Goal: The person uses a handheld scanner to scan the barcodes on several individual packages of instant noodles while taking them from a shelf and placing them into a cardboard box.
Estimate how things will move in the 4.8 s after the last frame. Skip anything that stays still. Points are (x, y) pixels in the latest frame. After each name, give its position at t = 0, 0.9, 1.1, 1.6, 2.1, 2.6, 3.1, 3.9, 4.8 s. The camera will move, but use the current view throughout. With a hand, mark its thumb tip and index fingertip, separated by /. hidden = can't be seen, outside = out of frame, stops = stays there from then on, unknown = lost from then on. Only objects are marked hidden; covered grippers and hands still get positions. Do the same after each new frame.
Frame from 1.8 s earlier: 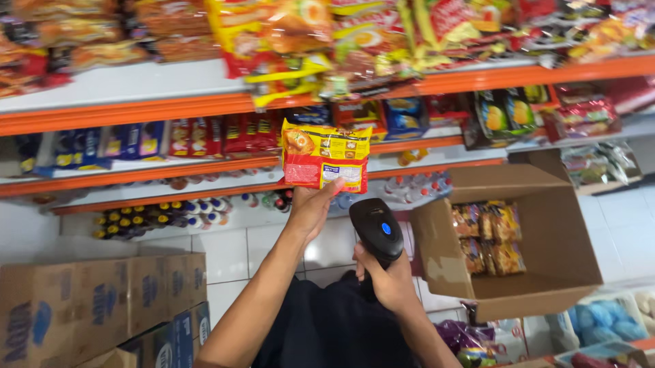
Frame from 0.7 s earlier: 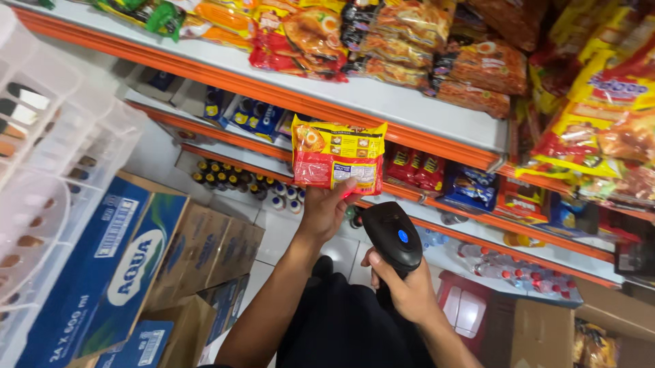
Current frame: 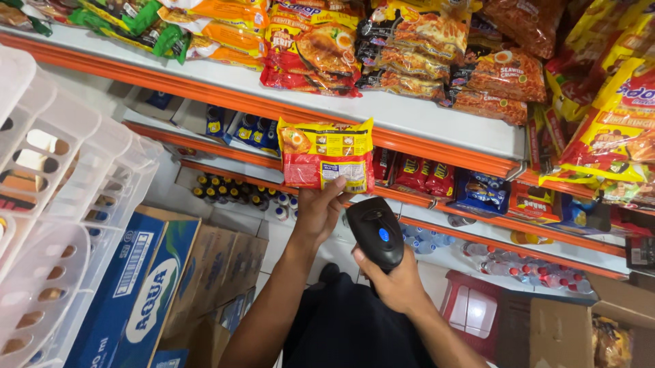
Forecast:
black handheld barcode scanner: (376, 233) (381, 186) (415, 185) (358, 210) (416, 175) (407, 72) (375, 74) (351, 56) (542, 327)
yellow and red noodle packet: (325, 154) (355, 223) (351, 188) (352, 167) (339, 182) (317, 65) (326, 49) (316, 29) hidden
left hand: (342, 180)/(339, 159) (353, 211)/(347, 205) (333, 185)/(331, 184) (319, 169)/(321, 169) (297, 176)/(292, 170) (277, 104)/(255, 59) (313, 80)/(301, 55) (307, 57)/(297, 24) (532, 312)/(531, 312)
right hand: (358, 256)/(361, 256) (362, 213)/(369, 200) (382, 196)/(388, 187) (336, 232)/(333, 232) (394, 187)/(399, 174) (360, 99)/(379, 69) (365, 95)/(375, 68) (358, 89)/(371, 36) (518, 322)/(520, 319)

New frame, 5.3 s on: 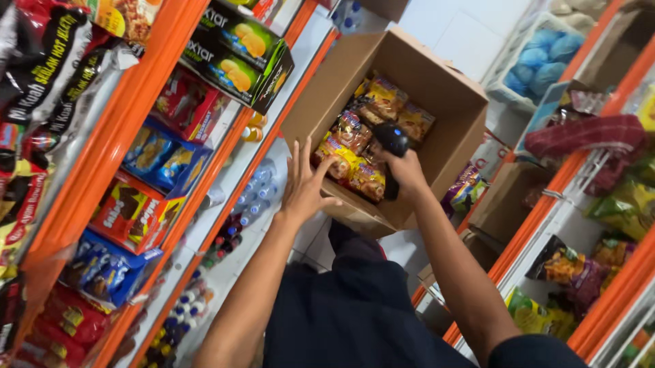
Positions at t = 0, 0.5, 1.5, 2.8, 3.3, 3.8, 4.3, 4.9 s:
black handheld barcode scanner: (391, 140) (348, 150) (389, 125) (401, 123) (407, 124) (412, 118) (384, 148) (369, 164)
yellow and red noodle packet: (368, 179) (356, 178) (335, 149) (312, 118) (314, 118) (323, 115) (299, 97) (304, 98)
left hand: (338, 205)/(334, 160) (339, 195)/(326, 143) (344, 167)/(335, 148) (328, 142)/(312, 121) (328, 139)/(314, 121) (330, 133)/(326, 125) (318, 121)/(307, 102) (320, 121)/(311, 105)
right hand: (378, 155)/(376, 152) (344, 165)/(348, 153) (372, 142)/(372, 139) (362, 149)/(375, 131) (365, 148)/(379, 126) (370, 140)/(378, 126) (361, 166)/(365, 157) (347, 186)/(350, 178)

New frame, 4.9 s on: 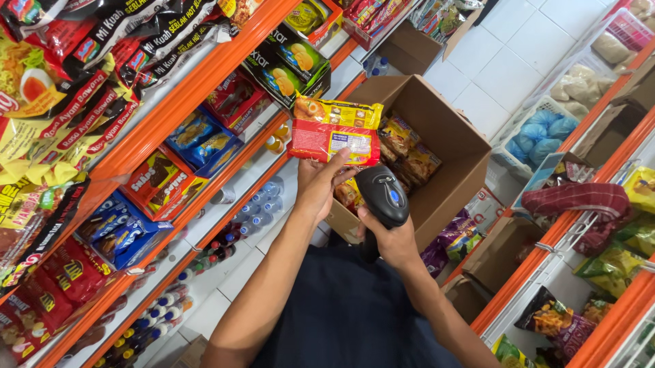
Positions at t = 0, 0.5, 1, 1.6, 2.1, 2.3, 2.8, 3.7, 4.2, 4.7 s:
black handheld barcode scanner: (383, 195) (408, 173) (415, 156) (401, 179) (372, 187) (372, 188) (381, 177) outside outside outside
yellow and red noodle packet: (336, 131) (335, 140) (353, 177) (364, 159) (370, 152) (370, 151) (329, 198) outside outside outside
left hand: (346, 152)/(339, 138) (344, 159)/(342, 150) (332, 174)/(316, 151) (336, 160)/(337, 161) (336, 158)/(338, 158) (336, 160)/(338, 159) (293, 223)/(293, 222) outside outside outside
right hand: (360, 212)/(363, 206) (370, 184)/(377, 172) (384, 176)/(395, 163) (376, 191)/(377, 190) (350, 204)/(351, 204) (350, 204)/(353, 205) (370, 188)/(368, 182) outside outside outside

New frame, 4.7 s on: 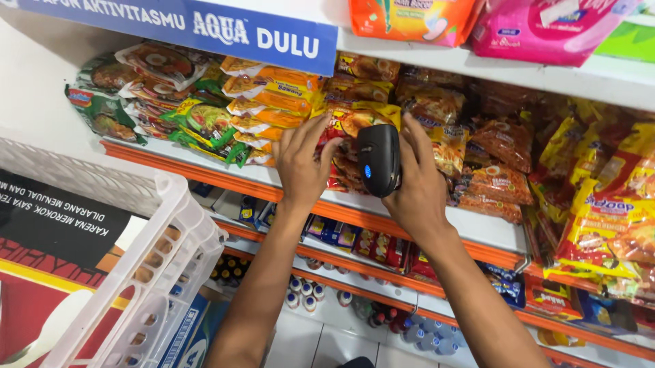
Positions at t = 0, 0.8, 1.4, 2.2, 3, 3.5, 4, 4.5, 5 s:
black handheld barcode scanner: (379, 159) (364, 151) (536, 362) outside outside outside outside outside outside
yellow and red noodle packet: (354, 125) (358, 110) hidden hidden hidden hidden hidden hidden hidden
left hand: (342, 142)/(330, 116) (342, 158)/(341, 128) (529, 347)/(532, 342) outside outside outside outside outside outside
right hand: (378, 173)/(394, 130) (379, 174)/(383, 130) (515, 366)/(543, 350) outside outside outside outside outside outside

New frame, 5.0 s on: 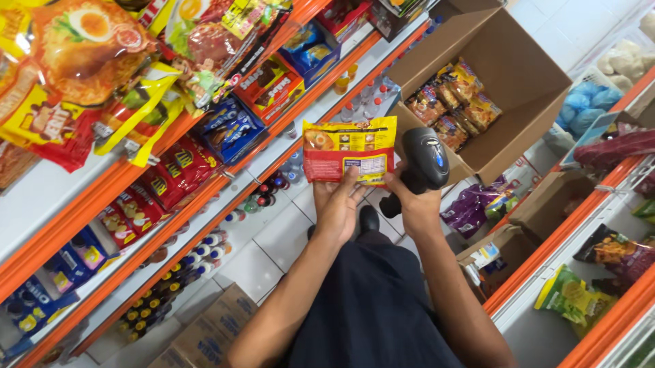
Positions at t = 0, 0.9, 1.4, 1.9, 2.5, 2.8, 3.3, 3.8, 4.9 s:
black handheld barcode scanner: (425, 159) (413, 163) (417, 157) (419, 154) (423, 138) (390, 135) (251, 187) outside outside
yellow and red noodle packet: (349, 151) (354, 106) (361, 104) (358, 106) (349, 135) (332, 169) (214, 247) outside outside
left hand: (352, 170)/(346, 154) (359, 122)/(355, 113) (368, 119)/(363, 109) (367, 119)/(360, 110) (366, 137)/(346, 133) (340, 182)/(331, 178) (217, 301)/(167, 303) outside outside
right hand: (385, 178)/(396, 167) (399, 186)/(401, 189) (404, 181)/(405, 181) (406, 177)/(408, 179) (402, 165)/(401, 155) (358, 177)/(369, 136) (242, 233)/(236, 197) outside outside

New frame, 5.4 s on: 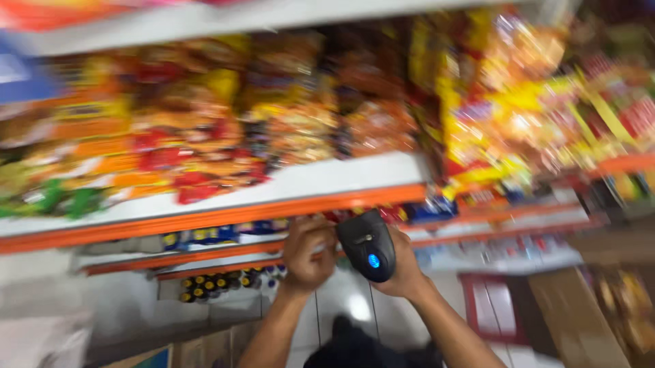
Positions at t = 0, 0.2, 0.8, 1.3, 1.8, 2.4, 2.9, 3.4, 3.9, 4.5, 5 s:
black handheld barcode scanner: (366, 245) (441, 259) (618, 277) (542, 265) (526, 260) (620, 294) (611, 307) (583, 285) (563, 293) (566, 263) (560, 255)
black and orange noodle packet: hidden hidden (566, 279) (566, 279) (578, 290) (635, 270) (567, 269) (550, 255) (521, 243) (515, 249) (503, 238)
left hand: (328, 228)/(326, 224) (418, 247)/(420, 245) (540, 269)/(556, 251) (538, 282)/(552, 249) (536, 280)/(538, 241) (566, 284)/(594, 262) (512, 288)/(511, 283) (515, 282)/(515, 268) (479, 260)/(483, 257) (495, 270)/(483, 255) (485, 261)/(470, 242)
right hand: (364, 260)/(364, 239) (421, 268)/(429, 260) (594, 274)/(594, 271) (533, 271)/(528, 267) (517, 270)/(523, 270) (603, 310)/(599, 294) (580, 310)/(576, 297) (548, 293)/(554, 280) (541, 303)/(537, 302) (521, 275)/(532, 269) (518, 267)/(525, 255)

